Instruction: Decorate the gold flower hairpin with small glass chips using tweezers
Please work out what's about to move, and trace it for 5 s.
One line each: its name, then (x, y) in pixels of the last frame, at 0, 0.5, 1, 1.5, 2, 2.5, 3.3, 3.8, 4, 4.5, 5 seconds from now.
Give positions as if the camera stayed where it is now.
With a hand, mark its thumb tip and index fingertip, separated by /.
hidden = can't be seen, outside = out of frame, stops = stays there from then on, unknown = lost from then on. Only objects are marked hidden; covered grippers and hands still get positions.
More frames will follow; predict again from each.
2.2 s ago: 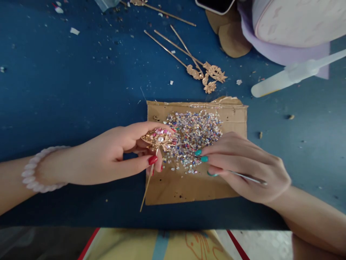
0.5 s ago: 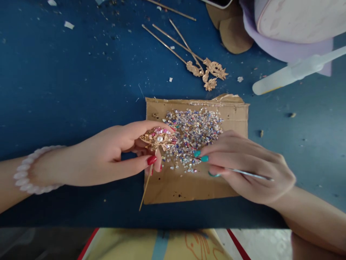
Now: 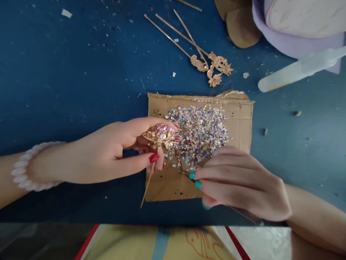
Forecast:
left hand: (154, 154)/(177, 132) (154, 154)/(177, 133) (154, 154)/(172, 140) (154, 154)/(174, 135) (154, 153)/(169, 144) (155, 155)/(178, 132) (153, 153)/(177, 134) (154, 154)/(178, 133) (155, 154)/(178, 133) (155, 155)/(178, 130) (155, 155)/(177, 128)

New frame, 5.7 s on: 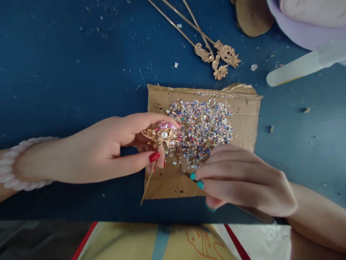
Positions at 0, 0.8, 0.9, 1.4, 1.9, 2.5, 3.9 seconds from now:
metal tweezers: (228, 201) (225, 205) (225, 205) (233, 203) (234, 205) (234, 209) (234, 209)
right hand: (204, 196)/(204, 194) (203, 201)/(201, 194) (204, 202)/(202, 195) (208, 202)/(206, 191) (213, 205)/(210, 194) (211, 207)/(209, 198) (205, 205)/(205, 199)

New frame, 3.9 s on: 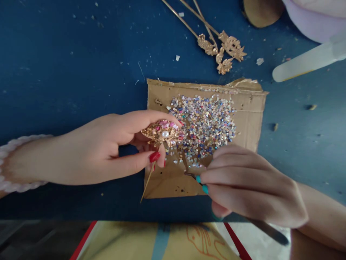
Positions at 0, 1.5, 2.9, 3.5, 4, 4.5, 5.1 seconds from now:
metal tweezers: (236, 209) (238, 211) (240, 203) (239, 201) (240, 203) (238, 201) (238, 200)
right hand: (207, 205)/(207, 198) (217, 207)/(210, 197) (219, 197)/(212, 191) (217, 189)/(208, 186) (216, 191)/(208, 186) (213, 190)/(207, 187) (211, 190)/(209, 188)

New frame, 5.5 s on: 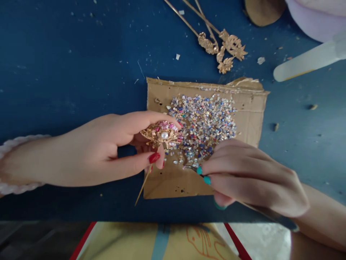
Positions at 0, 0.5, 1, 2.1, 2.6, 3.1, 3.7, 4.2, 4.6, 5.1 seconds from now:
gold flower hairpin with pearl and pink chips: (163, 137) (161, 138) (160, 139) (163, 154) stops
metal tweezers: (241, 201) (241, 197) (246, 197) (232, 194) (230, 195) (232, 200) (230, 203) (231, 205) (233, 203) (234, 200)
left hand: (156, 149)/(176, 124) (153, 151)/(177, 130) (156, 149)/(174, 123) (156, 170)/(178, 154) (155, 168)/(178, 158) (154, 168)/(173, 164) (156, 168)/(181, 156) (157, 168)/(180, 161) (154, 171)/(175, 166) (159, 168)/(177, 162)
right hand: (213, 192)/(209, 189) (214, 190)/(210, 187) (218, 190)/(212, 186) (197, 188)/(195, 182) (203, 189)/(197, 182) (201, 194)/(197, 184) (194, 195)/(192, 183) (195, 198)/(193, 185) (196, 195)/(197, 186) (202, 195)/(196, 184)

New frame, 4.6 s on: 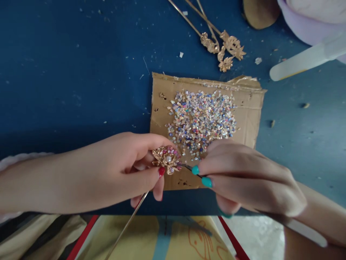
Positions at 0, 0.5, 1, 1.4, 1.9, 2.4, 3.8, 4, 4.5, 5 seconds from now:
metal tweezers: (252, 207) (255, 205) (253, 203) (281, 202) (267, 196) (281, 170) (255, 192) (257, 193) (256, 197) (255, 200)
left hand: (159, 177)/(181, 170) (164, 174)/(182, 166) (163, 182)/(183, 166) (166, 182)/(183, 166) (173, 175)/(179, 153) (169, 174)/(176, 165) (165, 174)/(175, 158) (166, 172)/(176, 159) (166, 169)/(175, 162) (165, 171)/(174, 163)
right hand: (210, 202)/(208, 191) (218, 201)/(208, 189) (223, 201)/(210, 191) (240, 199)/(232, 195) (239, 185)/(232, 190) (263, 181)/(240, 175) (240, 174)/(234, 188) (242, 178)/(236, 190) (240, 183)/(235, 194) (239, 184)/(233, 195)

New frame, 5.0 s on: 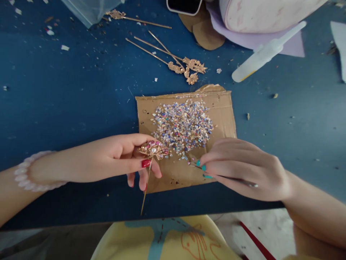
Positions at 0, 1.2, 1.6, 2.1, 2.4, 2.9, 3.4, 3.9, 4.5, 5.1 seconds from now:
metal tweezers: (225, 177) (224, 186) (222, 183) (223, 183) (223, 188) (221, 188) (220, 175) (220, 174) (222, 175) (221, 185)
right hand: (213, 166)/(208, 175) (209, 173)/(206, 182) (208, 172)/(204, 180) (209, 174)/(204, 180) (210, 180)/(204, 183) (207, 182)/(202, 182) (204, 172)/(204, 178) (205, 172)/(203, 178) (207, 171)/(206, 179) (207, 175)/(203, 181)

